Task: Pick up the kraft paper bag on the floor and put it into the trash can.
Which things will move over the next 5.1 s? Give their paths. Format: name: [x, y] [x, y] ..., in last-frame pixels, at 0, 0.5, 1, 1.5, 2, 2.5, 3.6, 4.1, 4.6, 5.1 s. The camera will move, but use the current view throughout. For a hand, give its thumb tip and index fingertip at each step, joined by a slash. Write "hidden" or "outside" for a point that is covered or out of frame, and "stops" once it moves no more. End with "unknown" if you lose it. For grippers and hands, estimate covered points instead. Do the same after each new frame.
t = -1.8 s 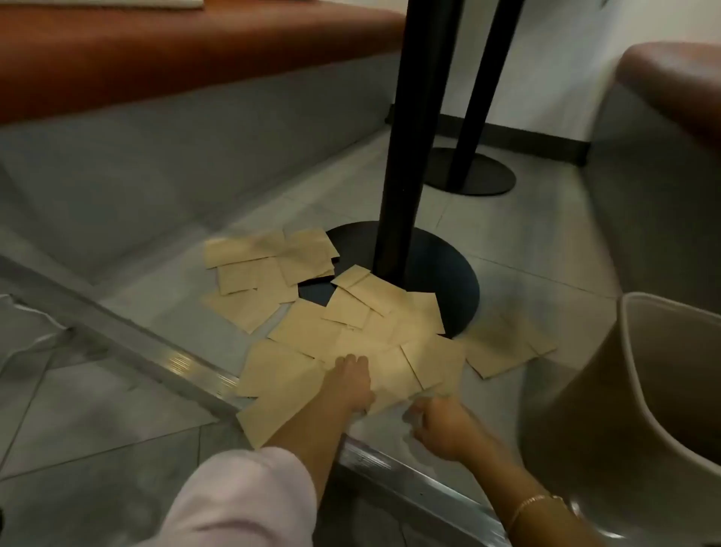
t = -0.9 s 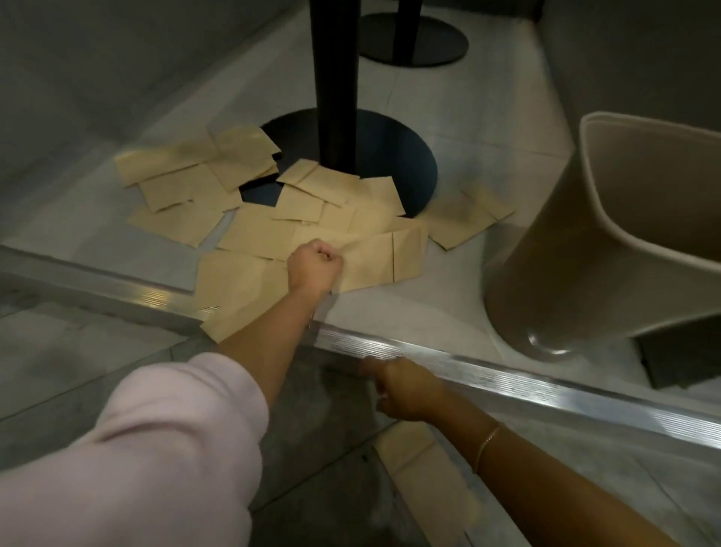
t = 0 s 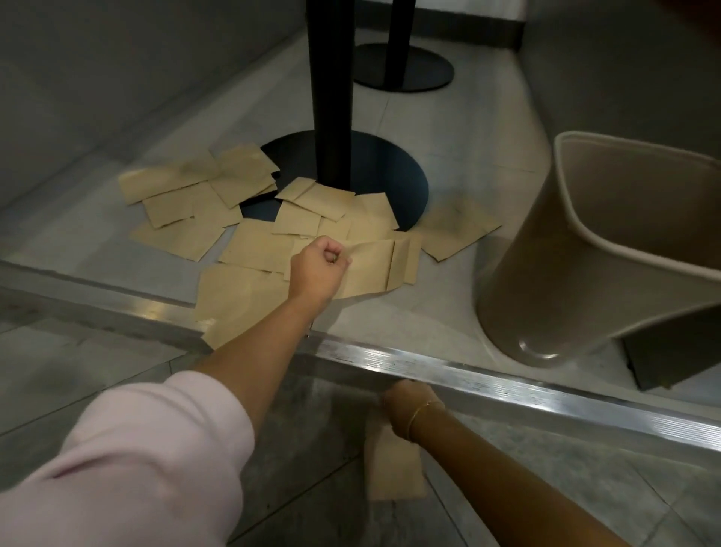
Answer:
kraft paper bag: [370, 267] [382, 163] [530, 23] [623, 196] hidden hidden hidden hidden hidden hidden
kraft paper bag: [394, 457] [459, 185] outside hidden hidden hidden hidden hidden hidden hidden
kraft paper bag: [242, 321] [242, 321] [242, 321] [242, 321] [242, 321] [242, 321] [267, 306] [283, 298] [476, 54] outside
kraft paper bag: hidden [337, 262] [337, 262] [337, 262] [337, 262] [337, 262] [340, 261] [410, 170] outside outside
left hand: [347, 254]/[343, 252] [366, 143]/[361, 139] outside [669, 77]/[631, 55] [321, 188]/[318, 187] [272, 258]/[258, 254] [293, 306]/[280, 285] [319, 280]/[310, 273] [430, 98]/[414, 99] [613, 26]/[588, 38]
right hand: [395, 408]/[390, 399] [472, 153]/[450, 145] outside [680, 69]/[690, 53] [436, 192]/[431, 185] [354, 272]/[379, 254] [373, 266]/[378, 267] [446, 151]/[440, 144] outside [692, 14]/outside

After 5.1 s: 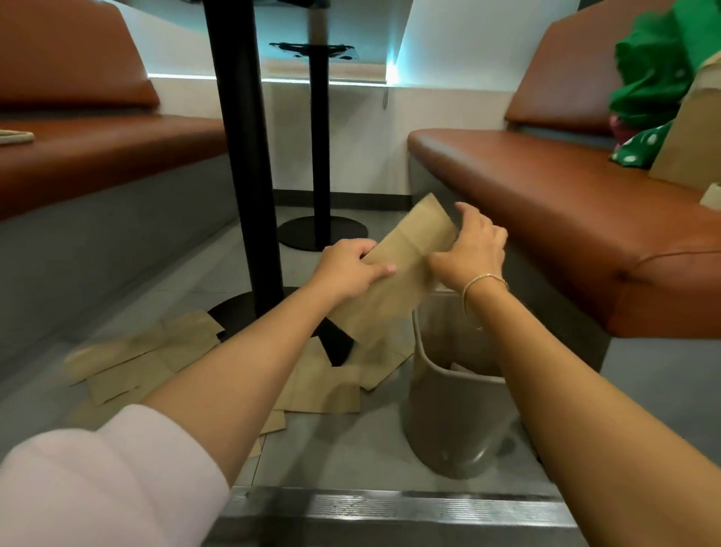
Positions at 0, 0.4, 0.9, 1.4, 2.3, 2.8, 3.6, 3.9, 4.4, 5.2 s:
kraft paper bag: [394, 271] [429, 239] hidden hidden hidden hidden hidden hidden hidden hidden
kraft paper bag: [237, 415] [237, 415] [237, 415] [237, 415] [237, 415] [212, 398] [214, 393] [224, 354] [376, 254] [485, 283]
kraft paper bag: [322, 389] [322, 389] [322, 389] [322, 389] [322, 389] [311, 392] [323, 347] [351, 282] [486, 289] [479, 363]
left hand: [397, 261]/[388, 265] [379, 268]/[351, 238] [306, 334]/[293, 321] [254, 397]/[244, 393] [259, 414]/[238, 400] [280, 422]/[251, 416] [245, 398]/[240, 406] [254, 353]/[253, 353] [369, 266]/[368, 261] [384, 291]/[383, 285]
right hand: [433, 252]/[453, 207] [470, 217]/[467, 199] [403, 283]/[412, 268] [332, 385]/[342, 381] [327, 401]/[365, 388] [338, 406]/[364, 389] [356, 335]/[346, 324] [383, 262]/[371, 246] [494, 238]/[509, 233] [507, 234]/[493, 227]

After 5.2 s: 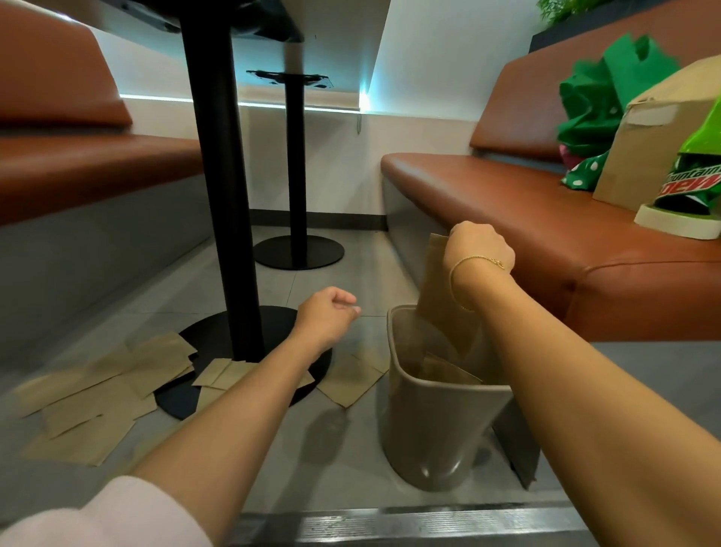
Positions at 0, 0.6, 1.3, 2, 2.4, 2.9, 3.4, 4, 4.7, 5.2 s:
kraft paper bag: [220, 397] [220, 397] [220, 397] [229, 398] [233, 387] [223, 363] [285, 295] [399, 283] hidden hidden
kraft paper bag: [351, 378] [351, 378] [351, 378] [351, 374] [346, 391] [308, 357] [416, 248] [445, 358] [445, 358] hidden
left hand: [358, 305]/[357, 300] [268, 367]/[272, 367] [241, 409]/[231, 394] [223, 403]/[230, 395] [234, 387]/[231, 393] [209, 344]/[215, 348] [269, 267]/[276, 265] [379, 246]/[382, 238] [245, 363]/[250, 366] [208, 467]/[188, 437]
right hand: [469, 249]/[457, 243] [337, 332]/[339, 321] [332, 413]/[336, 392] [335, 393]/[338, 399] [340, 400]/[340, 403] [314, 338]/[308, 329] [442, 190]/[431, 186] [398, 251]/[381, 238] [324, 317]/[320, 312] [272, 413]/[270, 408]

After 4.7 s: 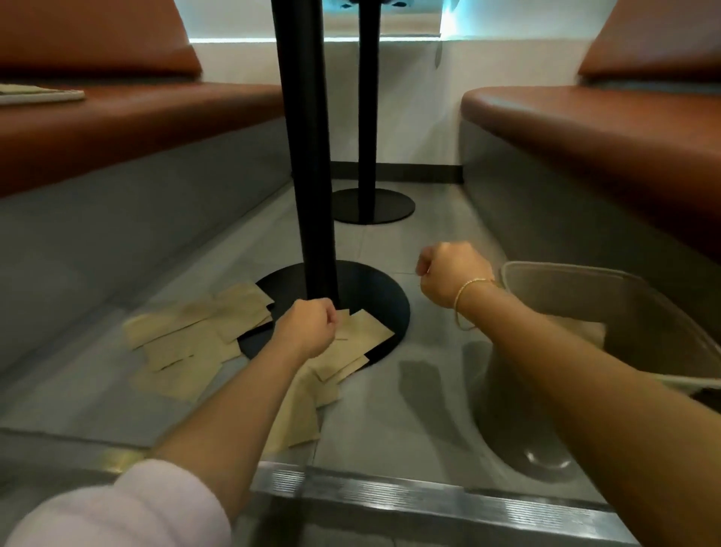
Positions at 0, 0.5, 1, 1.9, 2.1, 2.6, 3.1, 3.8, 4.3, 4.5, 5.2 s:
kraft paper bag: hidden [282, 421] [271, 428] [286, 404] [286, 389] [330, 294] [387, 268] [585, 208] hidden hidden hidden
kraft paper bag: [355, 341] [355, 341] [355, 341] [332, 338] [356, 326] [475, 204] [556, 319] hidden hidden hidden hidden
left hand: [331, 320]/[337, 323] [291, 418]/[270, 387] [299, 417]/[288, 377] [290, 392]/[288, 375] [283, 370]/[288, 358] [322, 263]/[323, 263] [383, 225]/[382, 220] [424, 236]/[415, 216] [352, 299]/[352, 295] [311, 333]/[309, 330] [278, 435]/[251, 396]
right hand: [425, 273]/[419, 267] [353, 373]/[351, 367] [316, 384]/[321, 362] [357, 334]/[347, 327] [377, 296]/[363, 291] [520, 156]/[505, 132] [590, 209]/[604, 175] [638, 127]/[609, 128] [488, 249]/[488, 246] [420, 308]/[421, 299] [331, 398]/[338, 392]

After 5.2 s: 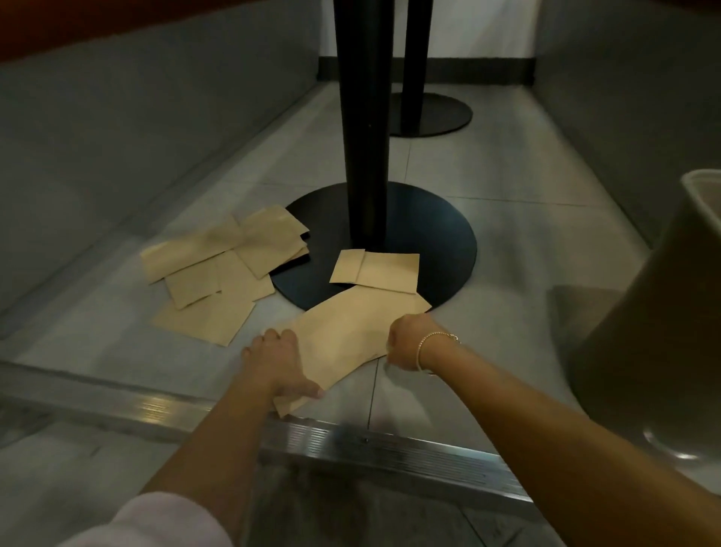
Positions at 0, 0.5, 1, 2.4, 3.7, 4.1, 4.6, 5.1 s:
kraft paper bag: [344, 336] [340, 345] [382, 311] outside hidden hidden hidden hidden
kraft paper bag: [295, 389] [295, 389] [317, 343] outside hidden hidden hidden hidden
left hand: [328, 389]/[292, 341] [339, 351]/[319, 344] [324, 367]/[287, 321] [521, 134]/[502, 114] [505, 223]/[491, 207] [344, 288]/[334, 284] [358, 323]/[321, 287] [353, 332]/[321, 299]
right hand: [391, 350]/[397, 343] [370, 336]/[377, 305] [422, 293]/[415, 290] outside outside [505, 256]/[497, 248] [422, 303]/[427, 293] [384, 294]/[388, 264]

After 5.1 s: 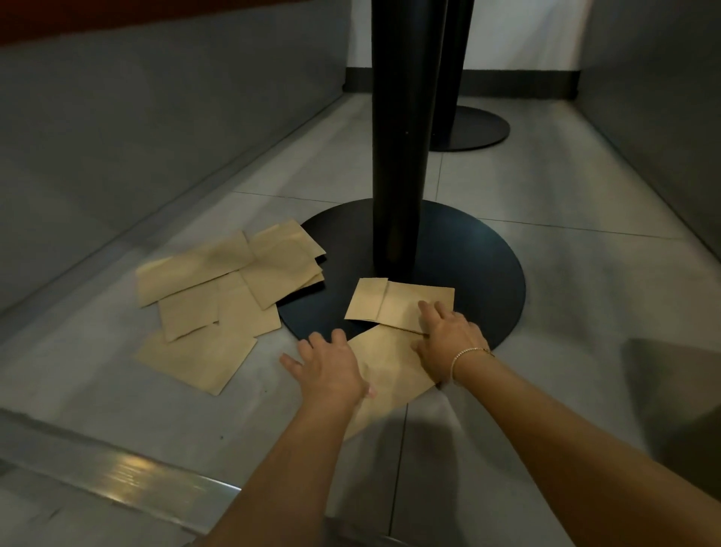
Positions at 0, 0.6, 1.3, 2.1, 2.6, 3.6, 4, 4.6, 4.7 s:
kraft paper bag: [385, 372] [390, 382] [434, 342] outside outside outside hidden hidden hidden
kraft paper bag: [400, 305] [408, 323] [719, 158] hidden hidden hidden hidden hidden hidden
left hand: [372, 382]/[336, 337] [366, 389]/[330, 354] [399, 323]/[415, 324] outside outside [680, 214]/[638, 175] [483, 297]/[470, 275] [266, 329]/[256, 313] [251, 329]/[243, 313]
right hand: [413, 337]/[418, 299] [426, 348]/[423, 327] [657, 197]/[626, 167] unknown

